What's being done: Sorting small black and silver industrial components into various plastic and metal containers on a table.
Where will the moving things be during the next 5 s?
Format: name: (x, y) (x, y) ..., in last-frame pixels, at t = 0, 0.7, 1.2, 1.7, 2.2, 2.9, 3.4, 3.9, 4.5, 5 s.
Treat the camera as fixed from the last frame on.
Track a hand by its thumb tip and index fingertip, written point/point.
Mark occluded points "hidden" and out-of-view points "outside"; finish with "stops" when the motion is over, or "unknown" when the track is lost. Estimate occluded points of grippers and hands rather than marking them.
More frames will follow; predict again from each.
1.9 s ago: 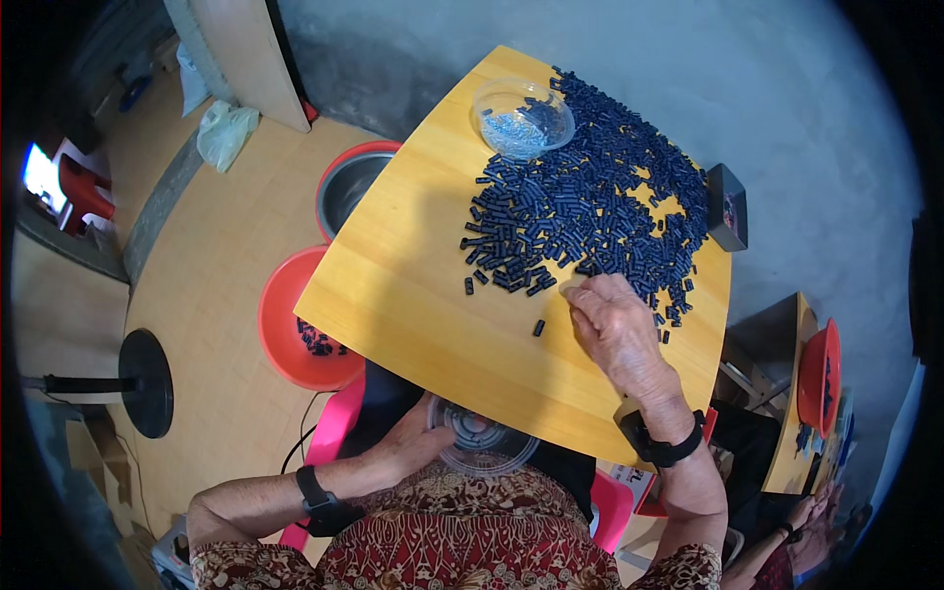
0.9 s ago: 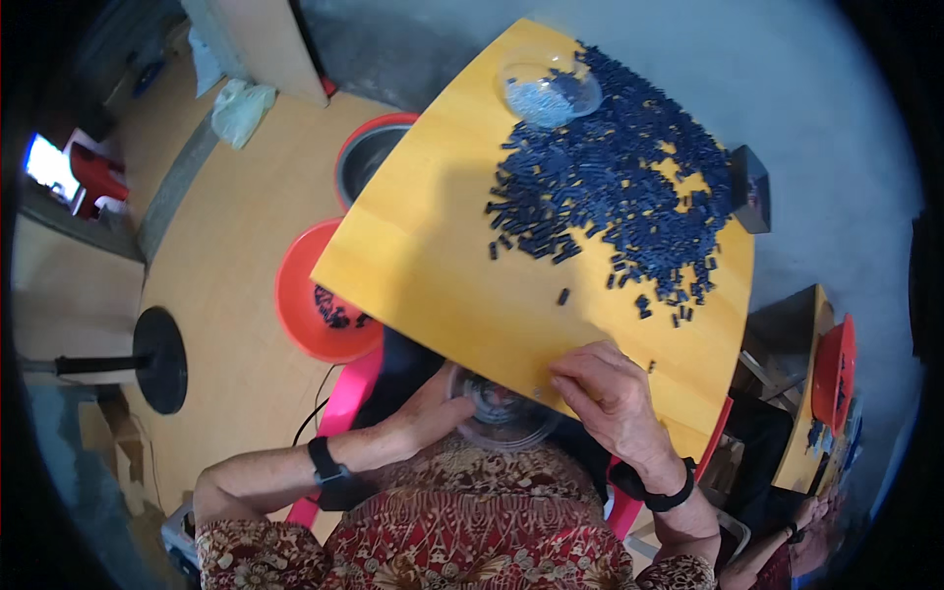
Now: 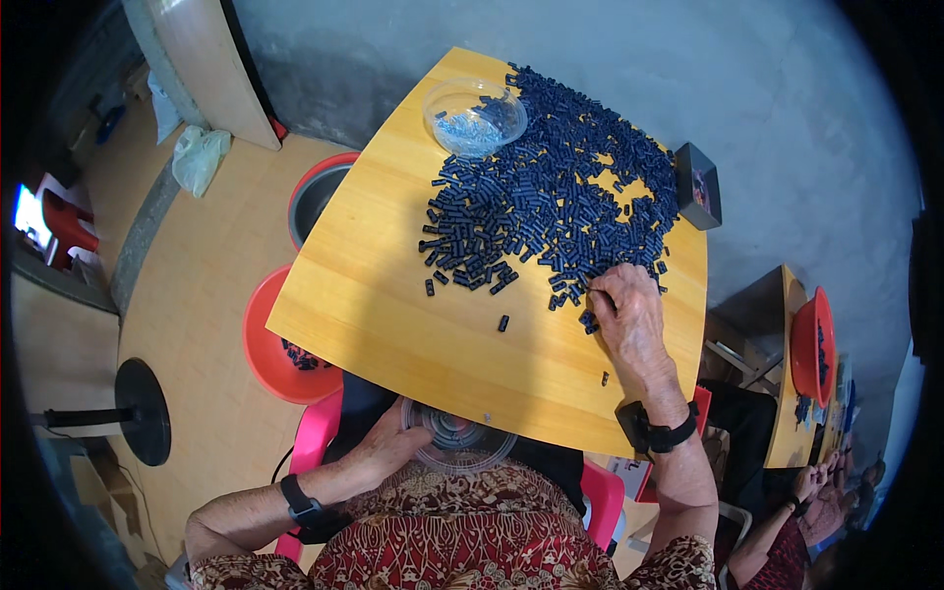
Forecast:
clear plastic bowl with a few silver parts: (457, 429) (459, 430) (459, 430) (460, 430) (459, 432) (421, 427) (376, 455) (458, 388) (642, 296) (722, 268)
left hand: (433, 435)/(437, 392) (434, 438)/(443, 389) (443, 437)/(450, 388) (436, 440)/(448, 390) (440, 435)/(450, 387) (398, 436)/(394, 401) (345, 479)/(347, 437) (417, 400)/(420, 344) (614, 301)/(599, 270) (635, 297)/(619, 283)
right hand: (597, 298)/(597, 287) (529, 388)/(522, 375) (574, 329)/(572, 303) (579, 286)/(583, 283) (561, 334)/(564, 335) (501, 410)/(498, 402) (547, 393)/(539, 390) (559, 379)/(548, 368) (674, 352)/(675, 328) (723, 316)/(729, 307)

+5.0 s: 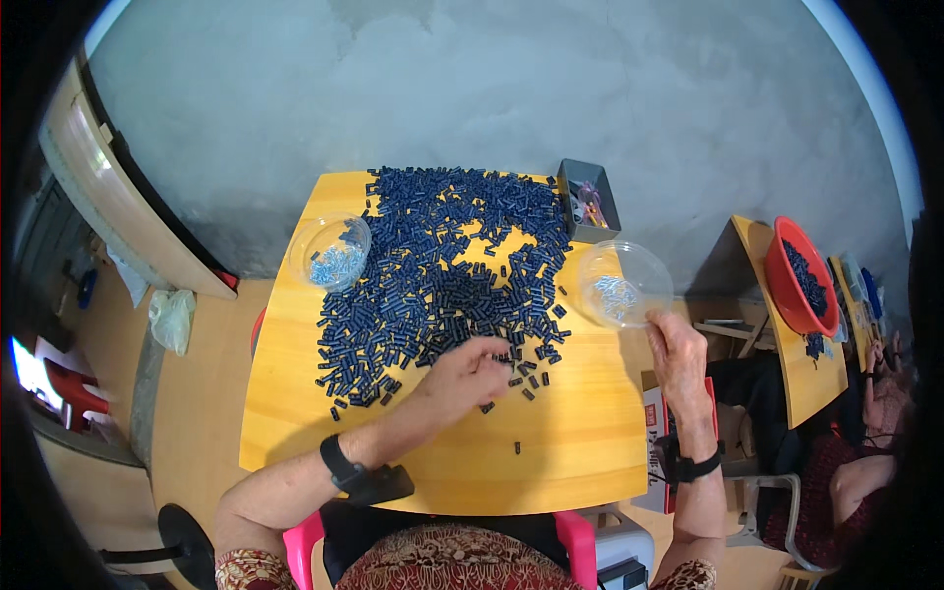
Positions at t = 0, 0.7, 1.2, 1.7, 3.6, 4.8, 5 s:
clear plastic bowl with a few silver parts: (622, 285) (589, 264) stops
left hand: (509, 367)/(508, 351) (402, 416)/(409, 392) (391, 431)/(396, 412) (378, 440)/(385, 422) (449, 440)/(462, 437) stops
right hand: (651, 328)/(653, 317) (588, 368)/(584, 343) (582, 390)/(577, 370) (600, 383)/(599, 371) (503, 405)/(496, 389) (592, 348)/(593, 339) (592, 384)/(598, 375)

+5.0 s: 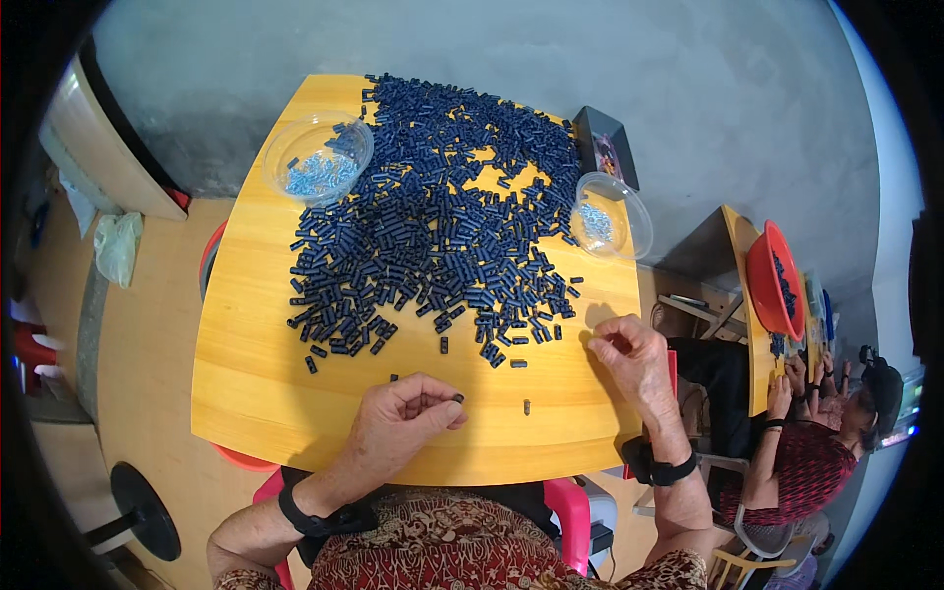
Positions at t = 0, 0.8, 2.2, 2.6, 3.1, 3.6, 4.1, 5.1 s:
small black plastic component: (457, 398) (499, 409) (513, 426) (509, 427) (501, 424) (497, 426) (500, 422) (483, 410)
tiny silver metal part: (590, 336) (564, 380) (520, 423) (518, 426) (506, 429) (504, 427) (503, 425) hidden
left hand: (454, 408)/(458, 401) (496, 420)/(499, 413) (505, 442)/(510, 426) (500, 440)/(508, 424) (495, 434)/(502, 421) (487, 437)/(496, 426) (492, 431)/(500, 419) (480, 423)/(485, 415)
right hand: (595, 344)/(602, 335) (561, 375)/(566, 375) (518, 426)/(524, 425) (508, 442)/(524, 425) (498, 437)/(512, 426) (496, 442)/(503, 434) (492, 434)/(508, 422) (516, 402)/(520, 373)

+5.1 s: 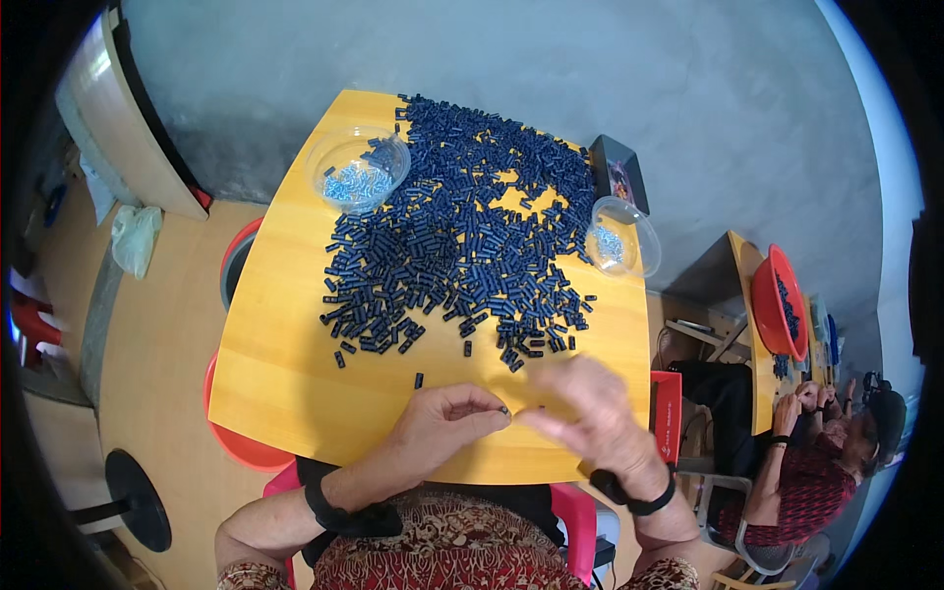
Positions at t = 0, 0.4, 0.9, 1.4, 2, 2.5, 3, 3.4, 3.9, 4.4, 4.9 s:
small black plastic component: (503, 410) (499, 409) (496, 407) (496, 409) (499, 410) (497, 409) (511, 406) (526, 421) (528, 429) stops
tiny silver metal part: hidden hidden hidden hidden hidden hidden (545, 370) (535, 416) (540, 423) stops
left hand: (501, 421)/(504, 415) (495, 415)/(499, 414) (492, 416)/(498, 413) (491, 417)/(497, 413) (494, 418)/(499, 414) (493, 416)/(496, 414) (505, 418)/(509, 409) (516, 436)/(522, 422) (518, 442)/(525, 431) (524, 448)/(531, 432) (523, 449)/(529, 433)
right hand: (536, 402)/(542, 372) (629, 276)/(636, 263) (636, 277)/(645, 280) (593, 294)/(599, 266) (586, 277)/(584, 262) (574, 280)/(571, 270) (549, 373)/(548, 360) (533, 423)/(542, 408) (535, 431)/(534, 419) (551, 431)/(553, 419) (544, 433)/(553, 422)

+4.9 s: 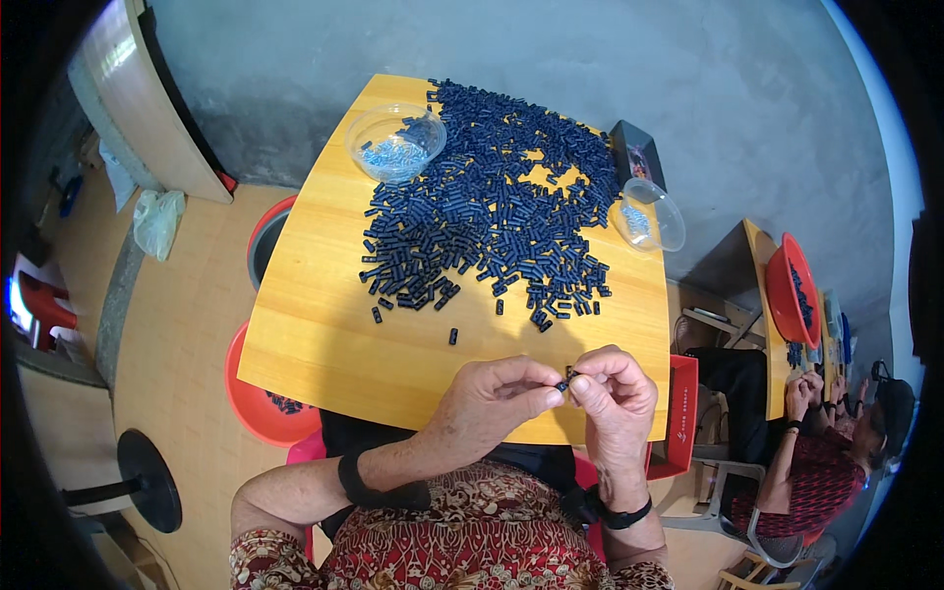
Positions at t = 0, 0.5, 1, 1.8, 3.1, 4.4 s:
small black plastic component: (562, 385) (561, 383) (542, 378) (560, 385) stops
left hand: (551, 401)/(557, 387) (549, 395)/(552, 383) (534, 394)/(539, 381) (552, 396)/(557, 379) (545, 398)/(547, 386) (547, 389)/(556, 388)
right hand: (573, 384)/(581, 373) (571, 384)/(576, 379) (544, 389)/(553, 381) (565, 390)/(580, 383) (560, 397)/(574, 394) (546, 397)/(571, 376)

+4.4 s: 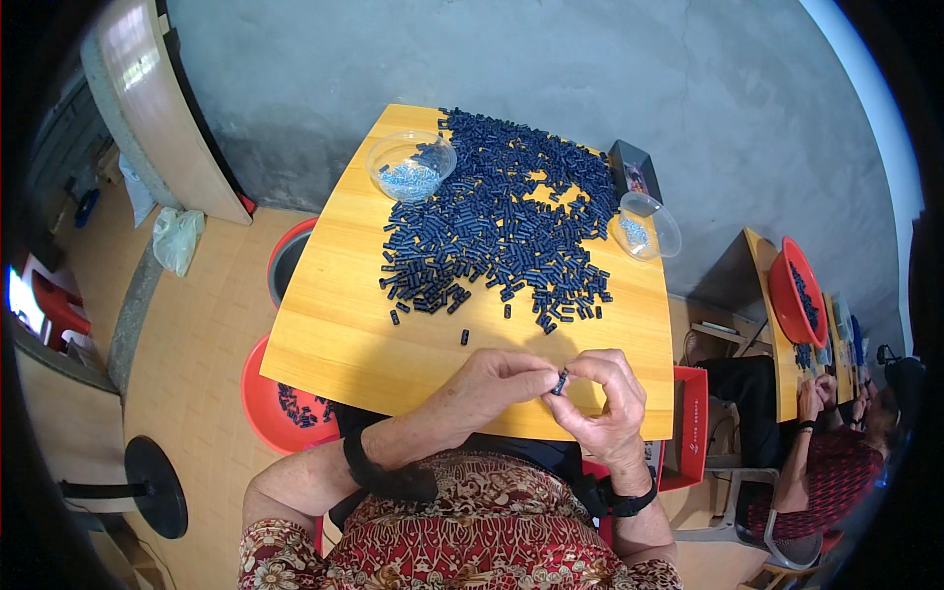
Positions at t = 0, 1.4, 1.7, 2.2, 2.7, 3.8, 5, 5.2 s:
left hand: (551, 382)/(560, 384) (554, 389)/(559, 393) (549, 391)/(556, 394) (549, 390)/(552, 398) (538, 385)/(547, 387) (551, 380)/(549, 380) (261, 385)/(264, 386) (239, 356)/(242, 353)
right hand: (551, 391)/(572, 367) (548, 390)/(572, 388) (545, 390)/(572, 392) (545, 390)/(571, 395) (537, 385)/(566, 392) (539, 382)/(569, 381) (608, 357)/(614, 354) (605, 370)/(617, 338)

